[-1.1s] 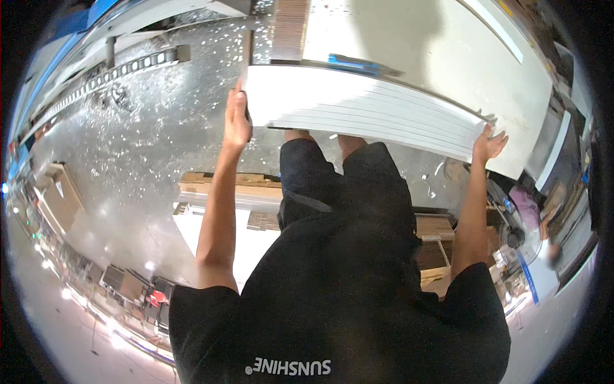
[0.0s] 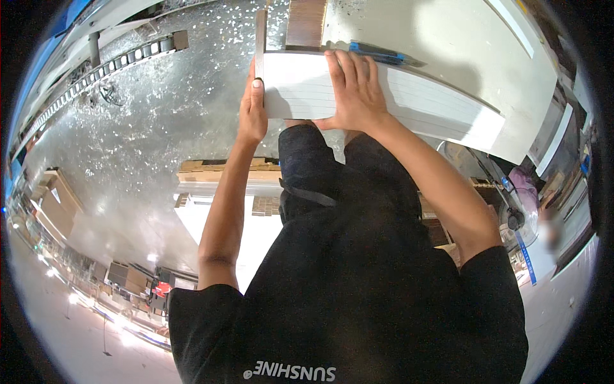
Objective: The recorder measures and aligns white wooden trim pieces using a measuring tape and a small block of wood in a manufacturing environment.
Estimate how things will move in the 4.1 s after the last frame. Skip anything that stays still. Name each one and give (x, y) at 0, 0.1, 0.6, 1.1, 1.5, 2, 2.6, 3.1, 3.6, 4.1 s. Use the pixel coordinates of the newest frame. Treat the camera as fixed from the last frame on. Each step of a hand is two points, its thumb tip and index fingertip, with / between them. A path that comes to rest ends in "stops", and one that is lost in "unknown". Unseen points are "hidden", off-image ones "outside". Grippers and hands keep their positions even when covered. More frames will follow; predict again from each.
right hand: (317, 122)/(330, 52) (317, 122)/(330, 52) (318, 117)/(332, 52) (315, 120)/(331, 52) (317, 118)/(332, 51) (315, 117)/(330, 50) (295, 121)/(299, 51) (291, 120)/(295, 51) (291, 119)/(296, 49) (297, 120)/(300, 52)

